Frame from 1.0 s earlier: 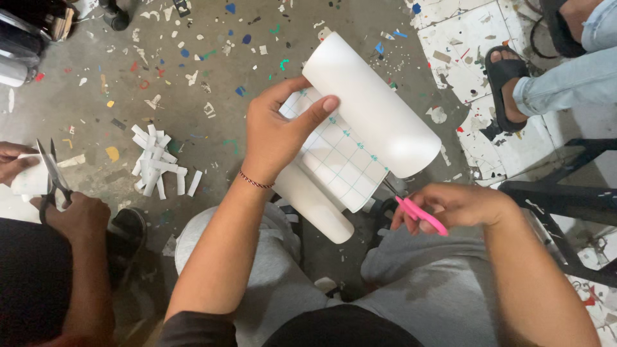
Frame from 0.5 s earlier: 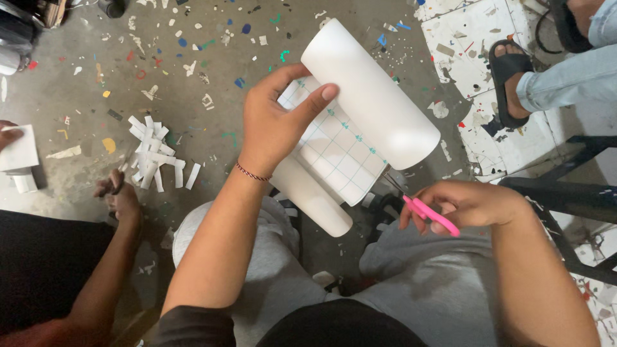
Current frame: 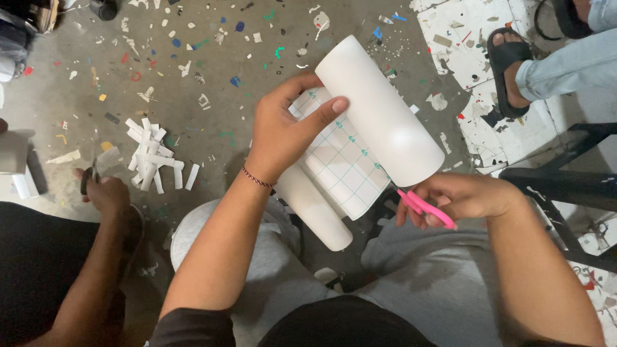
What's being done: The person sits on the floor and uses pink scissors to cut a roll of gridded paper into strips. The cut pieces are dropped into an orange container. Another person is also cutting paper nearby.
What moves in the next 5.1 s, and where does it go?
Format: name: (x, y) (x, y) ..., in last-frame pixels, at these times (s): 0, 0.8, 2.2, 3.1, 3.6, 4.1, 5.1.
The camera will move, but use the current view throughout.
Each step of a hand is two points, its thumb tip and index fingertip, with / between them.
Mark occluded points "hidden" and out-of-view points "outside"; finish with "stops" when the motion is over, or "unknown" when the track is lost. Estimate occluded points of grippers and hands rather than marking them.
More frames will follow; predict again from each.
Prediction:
pink scissors: (415, 200) (419, 198) (423, 194) (423, 191) (418, 192) (415, 191) (415, 204)
large roll of gridded paper: (380, 113) (396, 116) (425, 137) (443, 135) (447, 141) (445, 139) (467, 147)
smaller curled piece of gridded paper: (316, 200) (332, 203) (352, 219) (355, 232) (358, 240) (359, 244) (385, 268)
left hand: (341, 103)/(326, 85) (355, 116)/(331, 88) (379, 148)/(360, 111) (348, 169)/(380, 117) (353, 177)/(386, 124) (359, 182)/(396, 126) (373, 200)/(417, 155)
right hand: (430, 223)/(418, 220) (436, 227)/(418, 218) (424, 193)/(418, 194) (433, 178)/(421, 174) (426, 180)/(412, 173) (429, 181)/(413, 170) (430, 191)/(409, 173)

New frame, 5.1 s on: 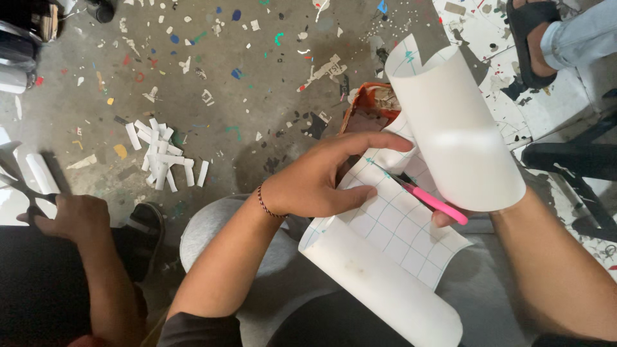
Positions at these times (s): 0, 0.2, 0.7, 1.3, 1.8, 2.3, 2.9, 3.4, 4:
pink scissors: (418, 193) (416, 192) (416, 192) (461, 190) (459, 103) (525, 81) (440, 89) (445, 89) (471, 86)
large roll of gridded paper: (456, 133) (453, 135) (453, 129) (385, 54) (391, 79) (372, 127) (365, 135) (368, 132) (401, 125)
smaller curled piece of gridded paper: (384, 262) (380, 262) (382, 265) (353, 206) (344, 219) (379, 232) (359, 210) stops
left hand: (367, 194)/(406, 144) (364, 197)/(401, 145) (372, 200)/(410, 141) (326, 155)/(343, 85) (322, 163)/(352, 114) (356, 207)/(404, 170) (349, 180)/(352, 169) (360, 159)/(359, 144) (360, 141)/(370, 127)
right hand: (432, 178)/(412, 161) (432, 179)/(411, 161) (431, 179)/(409, 160) (482, 229)/(437, 189) (428, 124)/(452, 92) (481, 93)/(518, 70) (416, 113)/(441, 88) (423, 114)/(447, 86) (431, 109)/(466, 84)

